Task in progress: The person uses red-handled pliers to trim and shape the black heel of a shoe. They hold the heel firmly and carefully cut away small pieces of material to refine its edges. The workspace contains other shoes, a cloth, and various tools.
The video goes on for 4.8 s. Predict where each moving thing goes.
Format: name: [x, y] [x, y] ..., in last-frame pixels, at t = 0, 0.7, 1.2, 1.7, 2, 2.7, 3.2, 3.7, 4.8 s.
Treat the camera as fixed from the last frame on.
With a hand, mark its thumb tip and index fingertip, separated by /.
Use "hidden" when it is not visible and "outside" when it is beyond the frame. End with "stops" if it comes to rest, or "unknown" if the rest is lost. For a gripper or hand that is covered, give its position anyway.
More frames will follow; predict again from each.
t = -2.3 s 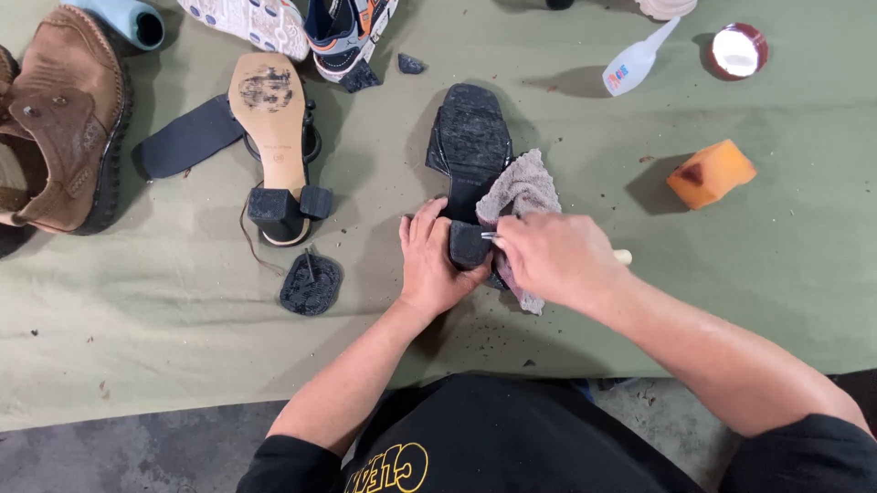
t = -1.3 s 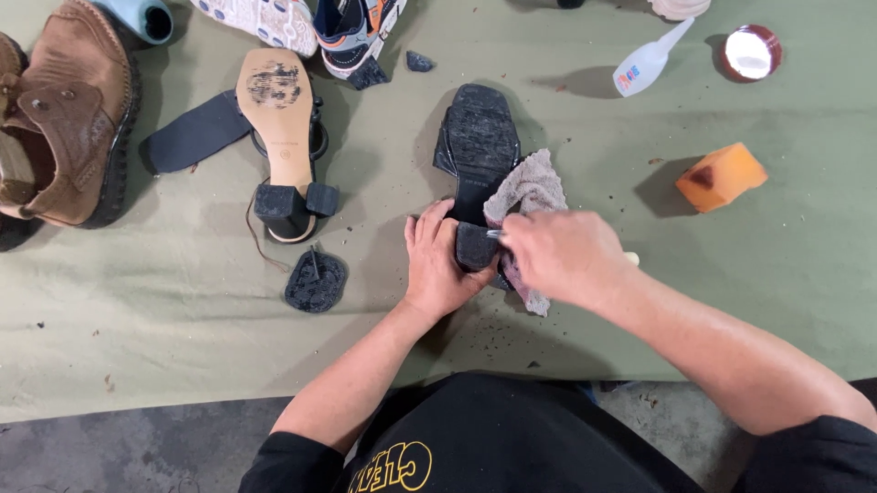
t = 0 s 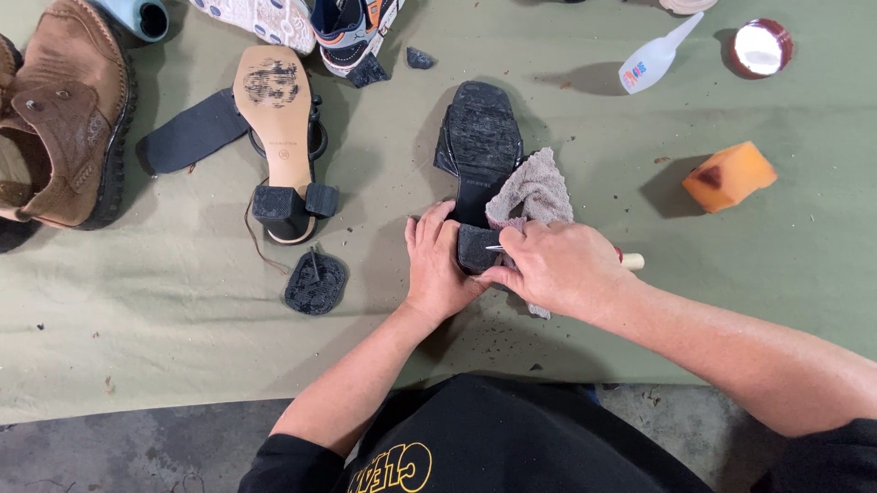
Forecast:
red-handled snips: [504, 249] [546, 253] [543, 259] [549, 252] [590, 267] [613, 235] [624, 241] [629, 234] [672, 242]
small black rubber heel piece: [321, 200] [321, 200] [321, 200] [321, 200] [321, 200] [321, 200] [332, 202] [455, 244] [510, 280]
pinkish-grey cloth: [533, 200] [533, 200] [533, 200] [533, 200] [533, 200] [533, 200] [549, 221] [555, 211] [564, 207]
left hand: [504, 278]/[464, 239] [493, 271]/[462, 237] [496, 269]/[462, 234] [498, 271]/[461, 235] [489, 266]/[461, 234] [337, 249]/[329, 222] [325, 208]/[327, 203] [448, 255]/[458, 219] [518, 280]/[523, 277]
right hand: [485, 272]/[528, 256] [489, 266]/[524, 256] [488, 271]/[515, 258] [488, 266]/[521, 253] [484, 290]/[511, 289] [576, 243]/[612, 227] [607, 252]/[637, 252] [613, 248]/[639, 238] [664, 236]/[665, 243]

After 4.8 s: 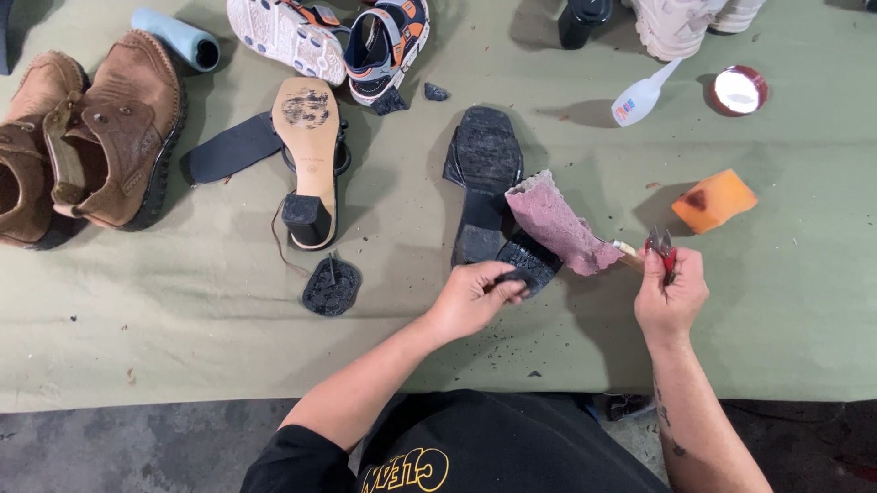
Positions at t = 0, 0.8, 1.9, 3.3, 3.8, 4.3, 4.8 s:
red-handled snips: [663, 256] [512, 228] [524, 236] [512, 255] [502, 256] [515, 254] [524, 256]
black block-heel sandal: [484, 188] [462, 111] stops
small black rubber heel piece: [513, 283] [461, 195] [488, 216] [476, 207] [478, 202] [480, 208] [481, 211]
left hand: [520, 284]/[525, 282] [465, 207]/[465, 179] [497, 227]/[497, 198] [473, 204]/[474, 201] [478, 196]/[479, 200] [476, 206]/[475, 205] [478, 208]/[478, 206]
right hand: [655, 249]/[656, 257] [486, 206]/[488, 197] [504, 202]/[503, 202] [488, 225]/[482, 204] [490, 216]/[484, 197] [490, 232]/[482, 199] [496, 237]/[486, 202]

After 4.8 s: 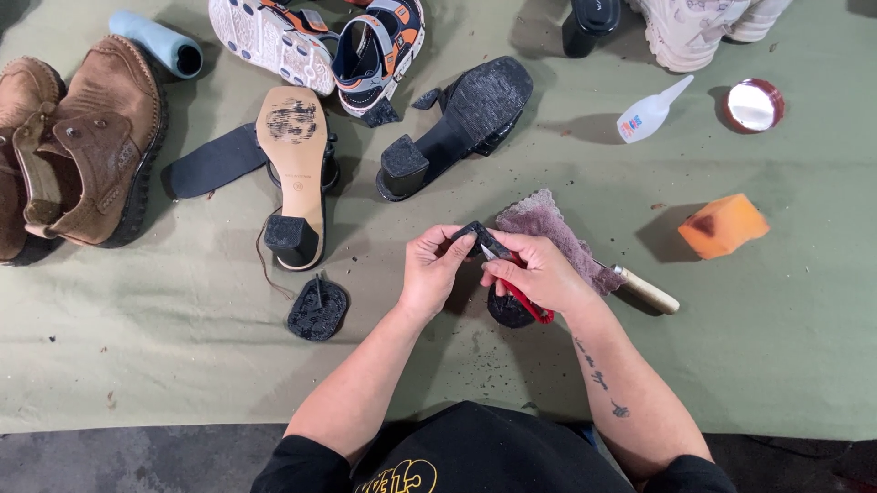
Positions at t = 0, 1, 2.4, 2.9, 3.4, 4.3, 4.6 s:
left hand: [471, 235]/[471, 232] [462, 233]/[463, 234] [482, 240]/[483, 241] [470, 235]/[471, 234] [470, 234]/[451, 225] [470, 242]/[472, 237] [478, 237]/[477, 224]

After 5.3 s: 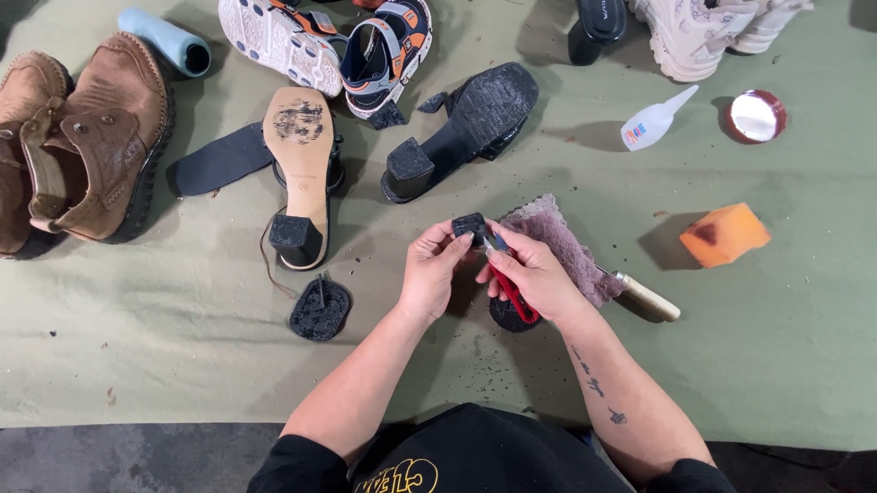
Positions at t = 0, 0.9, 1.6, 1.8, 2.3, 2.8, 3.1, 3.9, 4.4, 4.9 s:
left hand: [469, 235]/[469, 224] [454, 234]/[461, 243] [466, 229]/[466, 223] [475, 233]/[474, 228] [465, 228]/[467, 230] [461, 228]/[470, 232] [459, 229]/[470, 233] [471, 234]/[482, 236] [466, 234]/[474, 239] [474, 235]/[485, 237]

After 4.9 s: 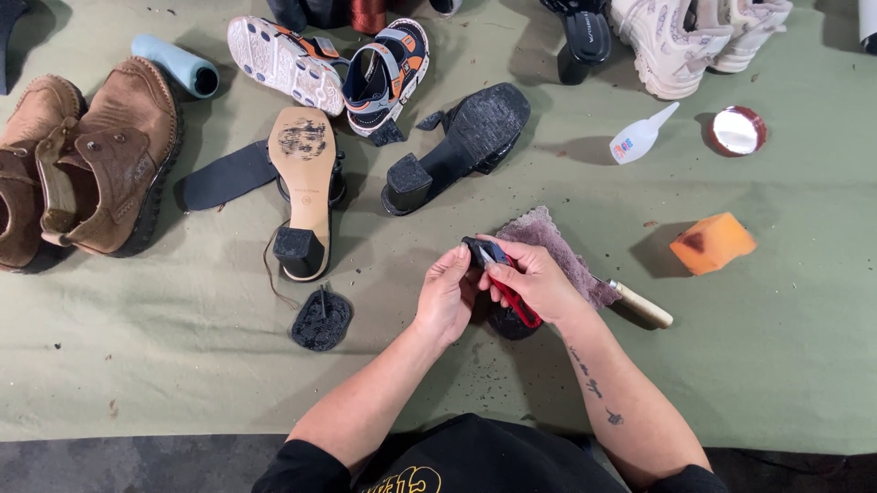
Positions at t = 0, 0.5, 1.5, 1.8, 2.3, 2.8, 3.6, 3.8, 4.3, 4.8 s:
red-handled snips: [507, 288] [504, 286] [486, 293] [496, 291] [508, 292] [502, 292] [494, 290] stops

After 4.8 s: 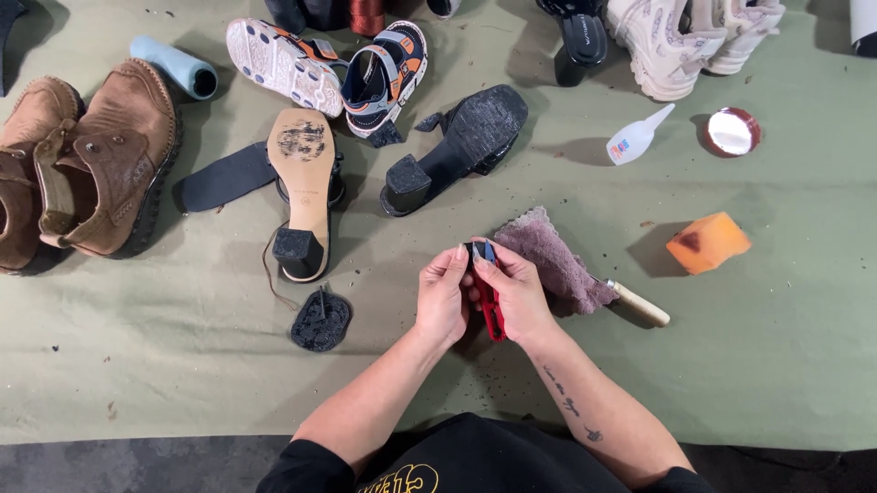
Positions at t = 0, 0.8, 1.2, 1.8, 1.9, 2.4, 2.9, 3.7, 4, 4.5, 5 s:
small black rubber heel piece: [476, 253] [476, 254] [479, 256] [478, 254] [480, 254] [478, 253] [479, 254] [475, 254] [470, 249] [470, 247] [460, 242]
left hand: [463, 248]/[473, 255] [465, 244]/[478, 247] [470, 243]/[480, 246] [465, 245]/[474, 250] [467, 245]/[476, 251] [465, 243]/[475, 246] [466, 245]/[482, 241] [463, 242]/[475, 235] [455, 241]/[466, 235] [470, 248]/[476, 245] [459, 241]/[465, 238]

